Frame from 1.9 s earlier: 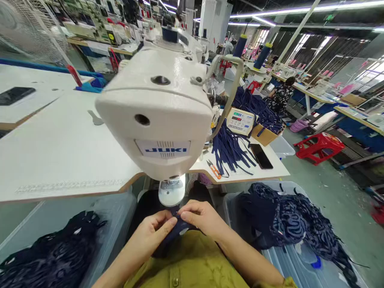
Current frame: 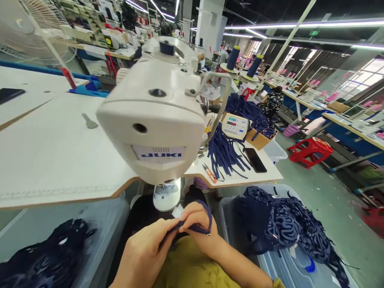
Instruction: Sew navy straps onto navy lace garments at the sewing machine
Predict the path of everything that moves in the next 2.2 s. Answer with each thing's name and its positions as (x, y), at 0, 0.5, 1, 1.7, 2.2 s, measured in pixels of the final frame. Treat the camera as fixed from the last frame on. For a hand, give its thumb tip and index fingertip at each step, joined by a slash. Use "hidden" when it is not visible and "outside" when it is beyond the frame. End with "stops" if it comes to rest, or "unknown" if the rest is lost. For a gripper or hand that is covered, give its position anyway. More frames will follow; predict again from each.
navy lace garment: (173, 236) (168, 237) (168, 227) (166, 202) (162, 198)
navy strap with slider: (205, 214) (203, 220) (192, 200) (178, 186) hidden
left hand: (176, 231)/(179, 223) (172, 232)/(177, 220) (171, 220)/(172, 215) (163, 222)/(177, 207) (170, 208)/(174, 193)
right hand: (181, 230)/(183, 232) (184, 231)/(180, 233) (176, 208)/(176, 207) (180, 184)/(178, 181) (177, 173)/(173, 174)

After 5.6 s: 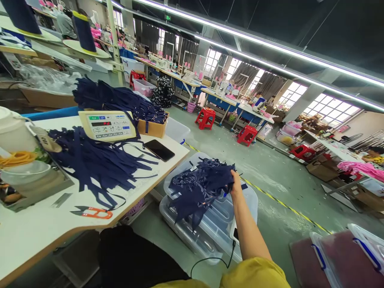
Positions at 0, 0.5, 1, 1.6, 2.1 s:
bunch of navy lace garments: hidden (199, 187) (199, 187) (196, 178) (194, 180)
white tie strip: hidden hidden hidden (209, 178) (220, 179)

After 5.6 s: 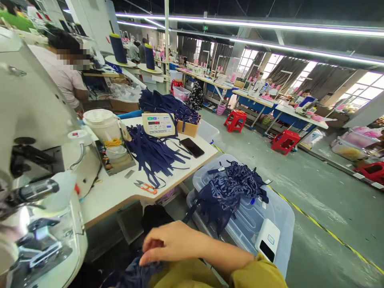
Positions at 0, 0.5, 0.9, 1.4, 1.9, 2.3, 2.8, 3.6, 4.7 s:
right hand: (138, 284)/(145, 263) outside outside (73, 265)/(85, 264) (70, 253)/(57, 256) (67, 251)/(62, 265) (68, 250)/(61, 267) (69, 251)/(73, 262) (111, 244)/(109, 247)

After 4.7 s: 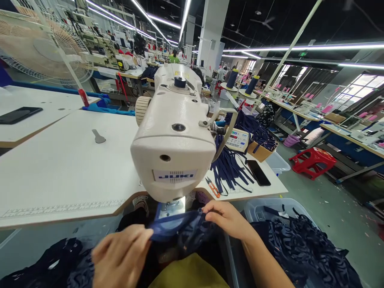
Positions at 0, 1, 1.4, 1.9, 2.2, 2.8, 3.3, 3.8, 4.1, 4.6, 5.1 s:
navy lace garment: (186, 230) (188, 238) (184, 235) (183, 234) (183, 224) (184, 228) (185, 235) (183, 232) (182, 230) (182, 225) (183, 223)
navy strap with slider: hidden hidden hidden hidden hidden (218, 179) (226, 181) (203, 185) (201, 191) stops
left hand: (143, 235)/(149, 230) (159, 235)/(178, 216) (153, 232)/(173, 212) (155, 236)/(171, 212) (156, 236)/(170, 212) (165, 233)/(179, 213) (185, 281)/(180, 218) (166, 236)/(181, 221) (166, 239)/(180, 225) (166, 241)/(186, 226) (166, 240)/(186, 222)
right hand: (204, 214)/(202, 216) (188, 197)/(187, 196) (187, 195)/(185, 196) (185, 195)/(184, 195) (208, 171)/(206, 172) (213, 163)/(216, 161) (226, 165)/(226, 167) (194, 192)/(191, 189) (184, 204)/(184, 192) (183, 201)/(183, 199) (183, 203)/(182, 196)

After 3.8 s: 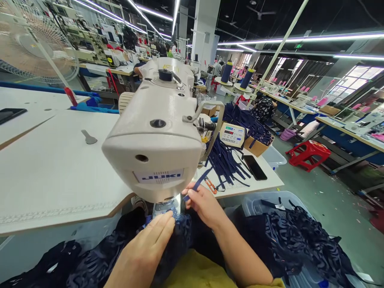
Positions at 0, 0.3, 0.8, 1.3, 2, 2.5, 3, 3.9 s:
navy lace garment: (178, 232) (177, 230) (177, 225) (177, 223) (178, 217) (180, 216) (179, 217) (179, 221)
left hand: (160, 237)/(175, 221) (160, 240)/(175, 224) (160, 242)/(180, 226) (160, 241)/(180, 222) (176, 230)/(179, 211) (178, 222)/(177, 206) (178, 219)/(176, 205) (176, 220)/(173, 207)
right hand: (188, 191)/(186, 188) (179, 204)/(178, 191) (177, 201)/(178, 198) (178, 202)/(176, 196) (178, 193)/(175, 195) (177, 190)/(171, 191) stops

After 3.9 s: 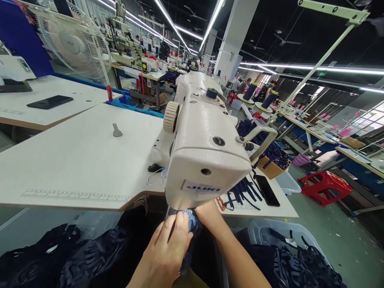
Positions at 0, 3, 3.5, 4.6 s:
navy lace garment: (190, 232) (155, 263) (183, 256) (187, 274)
navy strap with slider: hidden (125, 237) (190, 238) (191, 242)
left hand: (187, 230)/(188, 216) (107, 250)/(110, 260) (188, 247)/(189, 242) (184, 267)/(186, 272)
right hand: (190, 197)/(182, 196) (301, 214)/(299, 216) (192, 248)/(190, 241) (194, 243)/(192, 246)

